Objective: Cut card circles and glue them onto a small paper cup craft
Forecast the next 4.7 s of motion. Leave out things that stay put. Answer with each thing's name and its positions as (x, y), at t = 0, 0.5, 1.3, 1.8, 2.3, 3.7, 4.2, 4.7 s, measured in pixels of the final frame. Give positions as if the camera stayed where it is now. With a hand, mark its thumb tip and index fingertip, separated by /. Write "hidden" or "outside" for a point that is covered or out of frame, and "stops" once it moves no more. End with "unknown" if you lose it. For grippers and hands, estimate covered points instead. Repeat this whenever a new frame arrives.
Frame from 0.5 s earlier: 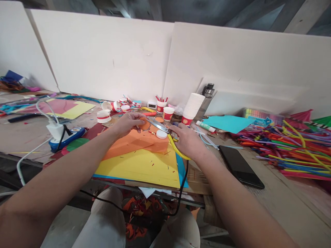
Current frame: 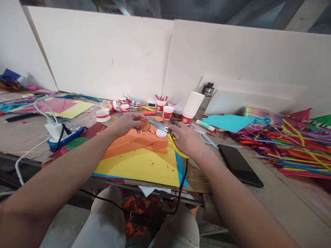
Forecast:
orange card circle with red back: (144, 125) (145, 124) (145, 127) (144, 128) (142, 131) stops
left hand: (147, 124)/(147, 123) (147, 124)/(147, 123) (149, 127)/(147, 127) (148, 128)/(148, 128) (148, 132)/(144, 132) (148, 132)/(146, 133) stops

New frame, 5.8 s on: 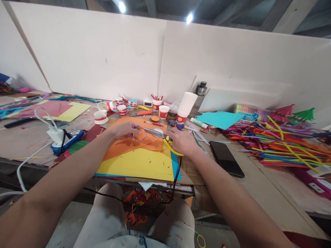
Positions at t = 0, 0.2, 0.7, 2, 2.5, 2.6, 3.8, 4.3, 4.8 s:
yellow-handled scissors: (164, 138) (166, 135) (171, 135) (182, 145) stops
orange card circle with red back: (140, 134) (140, 133) (144, 128) (148, 129) (148, 127) (148, 126) (147, 134) (149, 147) (149, 147)
cup base with blue card top: hidden hidden hidden hidden hidden hidden (145, 129) (140, 123) (136, 123)
left hand: (144, 134)/(144, 134) (144, 133)/(145, 132) (146, 131)/(148, 130) (149, 123)/(150, 129) (148, 125)/(149, 131) (148, 124)/(150, 131) (146, 123)/(151, 136) (138, 114)/(147, 122) (139, 122)/(141, 123)
right hand: (171, 141)/(164, 133) (172, 140)/(167, 130) (176, 141)/(177, 138) (153, 131)/(150, 127) (151, 129)/(151, 129) (150, 130)/(151, 131) (151, 133)/(150, 131) (153, 138)/(154, 137) (163, 128)/(163, 130)

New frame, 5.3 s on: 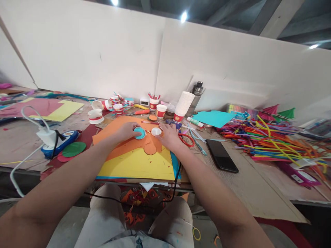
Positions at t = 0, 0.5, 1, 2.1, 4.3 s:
red and white paper cup of teal scraps: (161, 111) (161, 111) (160, 110) (147, 123) (152, 133)
left hand: (141, 134)/(141, 131) (136, 120)/(135, 121) (135, 117)/(135, 118) (150, 131)/(148, 115) (153, 138)/(156, 126)
right hand: (156, 135)/(158, 127) (163, 126)/(164, 124) (163, 113)/(163, 109) (152, 131)/(150, 131) (155, 133)/(149, 133)

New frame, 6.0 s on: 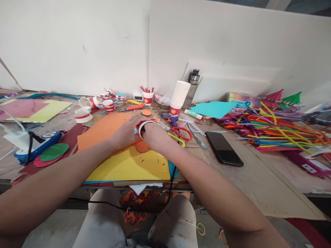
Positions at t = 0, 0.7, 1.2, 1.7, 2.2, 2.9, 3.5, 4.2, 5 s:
cup base with blue card top: (132, 132) (132, 132) (132, 132) (132, 132) (132, 132) (132, 132) (132, 132) (131, 133) (132, 121)
red and white paper cup of teal scraps: (144, 129) (143, 125) (141, 123) (134, 114) (141, 122) (155, 100) (153, 103) (149, 105) (149, 105)
small teal card strip: hidden hidden (144, 120) (153, 144) stops
left hand: (146, 133)/(150, 121) (146, 133)/(146, 118) (145, 133)/(144, 116) (139, 124)/(135, 109) (145, 130)/(143, 113) (131, 115)/(129, 108) (129, 116)/(131, 111) (128, 129)/(127, 130) (133, 122)/(130, 119)

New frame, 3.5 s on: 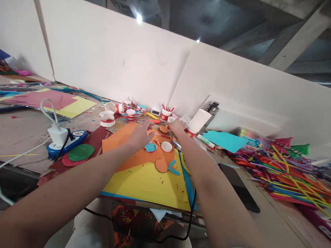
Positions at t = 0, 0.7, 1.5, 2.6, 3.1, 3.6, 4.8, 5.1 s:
cup base with blue card top: (150, 147) (149, 148) (153, 137) (157, 139) (163, 138) (166, 140) (158, 134) (156, 137)
left hand: (152, 132)/(154, 127) (146, 143)/(146, 144) (154, 138)/(151, 135) (159, 141)/(157, 138) (167, 140)/(163, 137) (167, 140)/(166, 137) (157, 125)/(161, 130) (159, 134)/(160, 134)
right hand: (167, 122)/(177, 119) (169, 144)/(167, 142) (169, 150)/(167, 151) (165, 146)/(167, 149) (166, 146)/(170, 135) (166, 145)/(170, 134) (169, 145)/(171, 139) (166, 150)/(168, 144)

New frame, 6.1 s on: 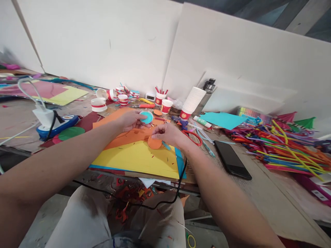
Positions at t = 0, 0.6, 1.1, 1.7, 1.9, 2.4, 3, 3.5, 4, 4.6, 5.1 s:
orange card circle with red back: (155, 142) (156, 128) (156, 124) (149, 112) (148, 113) (152, 122) (151, 119) (149, 115) (148, 113) (149, 113) (143, 106)
cup base with blue card top: (146, 117) (145, 126) stops
small teal card strip: (168, 147) (168, 147) (168, 147) (168, 147) (163, 146) (160, 123) (163, 120) (157, 133) (155, 142) stops
left hand: (150, 118)/(150, 118) (147, 126)/(146, 124) (155, 126)/(156, 122) (148, 113)/(146, 112) (148, 114)/(146, 112) (154, 121)/(155, 121) (153, 117)/(153, 119) (151, 110)/(157, 113) (148, 105)/(157, 112) (148, 103)/(158, 112) (146, 102)/(147, 104)
right hand: (151, 137)/(152, 137) (155, 125)/(157, 126) (156, 122)/(159, 123) (166, 139)/(168, 138) (168, 149)/(168, 147) (164, 123)/(163, 127) (167, 120)/(165, 123) (160, 132)/(159, 133) (174, 121)/(175, 123) (179, 123)/(181, 123) (183, 125)/(186, 122)

